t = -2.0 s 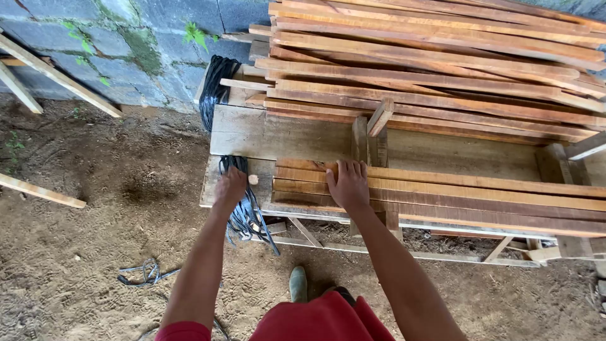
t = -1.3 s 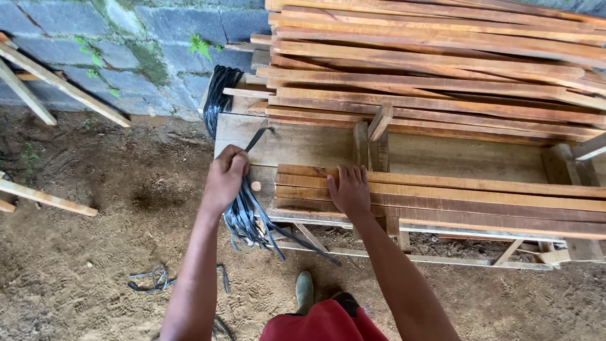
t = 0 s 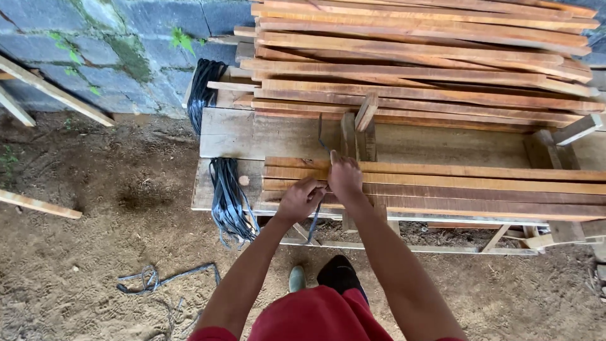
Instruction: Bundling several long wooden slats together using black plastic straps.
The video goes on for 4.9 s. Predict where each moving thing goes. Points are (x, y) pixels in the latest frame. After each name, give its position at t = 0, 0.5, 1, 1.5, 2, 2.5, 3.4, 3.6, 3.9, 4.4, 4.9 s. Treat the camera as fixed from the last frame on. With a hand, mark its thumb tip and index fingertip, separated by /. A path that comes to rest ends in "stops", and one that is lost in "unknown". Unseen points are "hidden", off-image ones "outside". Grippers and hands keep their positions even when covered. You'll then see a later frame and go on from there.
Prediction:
black plastic strap: (322, 189) (346, 189) (335, 208) (335, 211) (352, 201) (347, 224) (352, 211) (353, 210) (357, 199) (347, 168) (340, 163)
left hand: (322, 189)/(322, 189) (325, 247)/(324, 240) (324, 221)/(316, 227) (330, 217)/(328, 217) (331, 218)/(328, 214) (328, 220)/(326, 215) (333, 240)/(341, 230) (331, 237)/(338, 231) (347, 233)/(354, 227) (351, 160)/(355, 152) (343, 159)/(337, 159)
right hand: (334, 167)/(333, 152) (344, 165)/(339, 165) (340, 174)/(338, 181) (334, 171)/(334, 178) (328, 164)/(332, 172) (331, 159)/(337, 173) (357, 195)/(355, 190) (361, 195)/(357, 190) (366, 175)/(354, 170) (345, 151)/(342, 155) (345, 155)/(342, 155)

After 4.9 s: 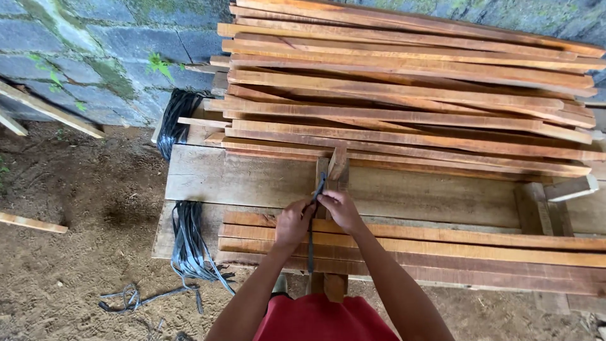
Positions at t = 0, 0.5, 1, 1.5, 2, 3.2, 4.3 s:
black plastic strap: (313, 208) (313, 217) (314, 212) (316, 227) (314, 224) (312, 225) (314, 233)
left hand: (316, 206)/(311, 204) (316, 209)/(314, 210) (319, 212)/(313, 214) (318, 214)/(315, 224) (310, 203)/(309, 218) (301, 206)/(306, 214) (312, 235)/(315, 244)
right hand: (321, 199)/(318, 198) (319, 205)/(318, 210) (323, 195)/(322, 198) (325, 216)/(320, 214) (325, 214)/(314, 206) (321, 187)/(330, 184) (293, 188)/(299, 198)

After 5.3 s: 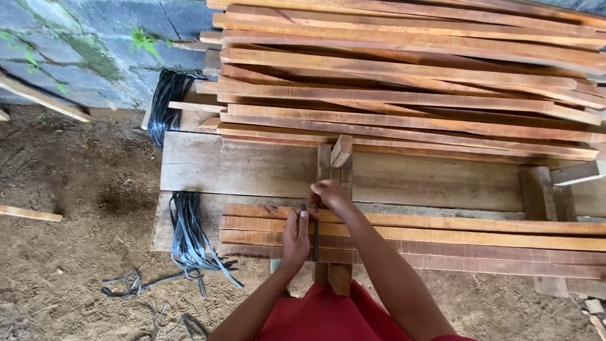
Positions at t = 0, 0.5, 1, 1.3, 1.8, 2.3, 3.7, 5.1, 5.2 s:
left hand: (301, 212)/(312, 217) (311, 212)/(312, 224) (317, 223)/(322, 223) (317, 219)/(323, 218) (310, 218)/(317, 230) (310, 217)/(318, 226) (308, 220)/(313, 227) (303, 173)/(310, 185) (301, 174)/(308, 186)
right hand: (309, 188)/(307, 194) (328, 165)/(337, 173) (294, 182)/(299, 193) (292, 183)/(297, 193) (302, 168)/(308, 181) (291, 188)/(297, 191) (289, 193)/(296, 201) (322, 222)/(313, 203) (320, 221)/(313, 202)

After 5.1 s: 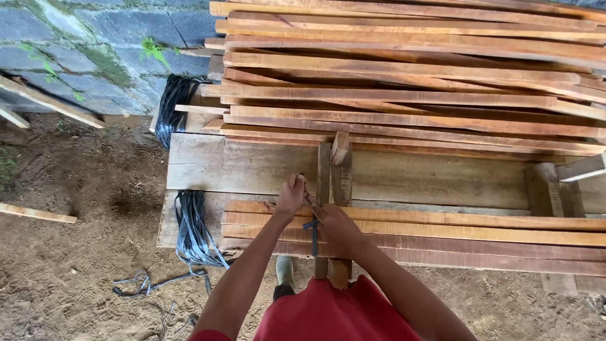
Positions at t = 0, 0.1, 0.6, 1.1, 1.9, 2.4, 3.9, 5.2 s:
left hand: (302, 173)/(308, 185) (300, 174)/(306, 186) (312, 197)/(311, 207) (317, 198)/(316, 204) (320, 204)/(315, 204) (313, 207)/(312, 204) (315, 206)/(300, 204) (314, 211)/(309, 211)
right hand: (320, 221)/(311, 202) (318, 220)/(312, 202) (316, 217)/(314, 214) (332, 205)/(321, 203) (301, 179)/(306, 175) (321, 206)/(312, 198) (314, 198)/(324, 211) (306, 185)/(315, 188)

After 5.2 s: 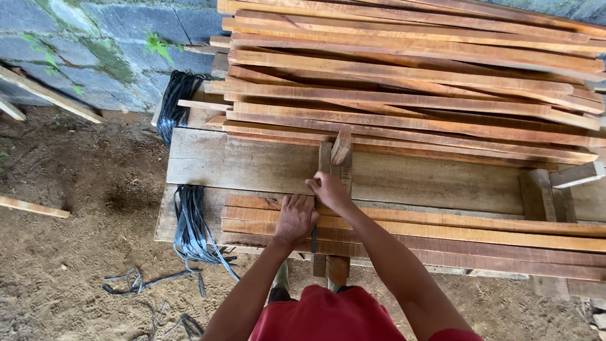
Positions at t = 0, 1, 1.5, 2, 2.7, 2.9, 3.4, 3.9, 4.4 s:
black plastic strap: hidden hidden hidden hidden (222, 243) (231, 236) (237, 246) (233, 267) (231, 192)
left hand: (314, 208)/(309, 209) (320, 213)/(313, 215) (274, 209)/(266, 193) (271, 210)/(264, 187) (227, 240)/(222, 243) (231, 236)/(228, 238) (235, 240)/(239, 243) (212, 250)/(222, 255) (296, 265)/(293, 262)
right hand: (307, 183)/(315, 186) (318, 173)/(325, 179) (340, 195)/(351, 201) (338, 208)/(348, 193) (336, 211)/(346, 196) stops

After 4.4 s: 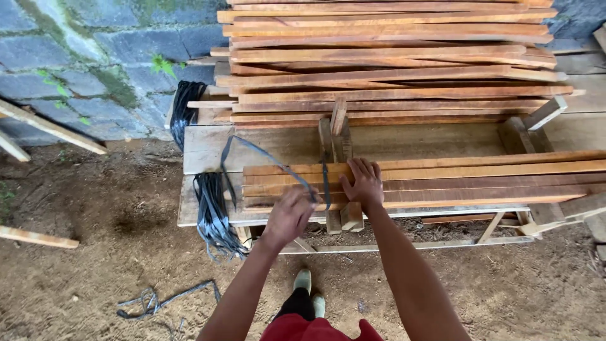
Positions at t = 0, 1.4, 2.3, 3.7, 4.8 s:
black plastic strap: (254, 148) (361, 136) (445, 153) (480, 112) (475, 146)
left hand: (316, 204)/(313, 204) (399, 176)/(397, 172) (429, 145)/(430, 148) (508, 207)/(500, 164) (500, 232)/(518, 222)
right hand: (342, 175)/(349, 158) (400, 157)/(389, 163) (488, 151)/(489, 145) (501, 134)/(496, 140) (495, 154)/(485, 153)

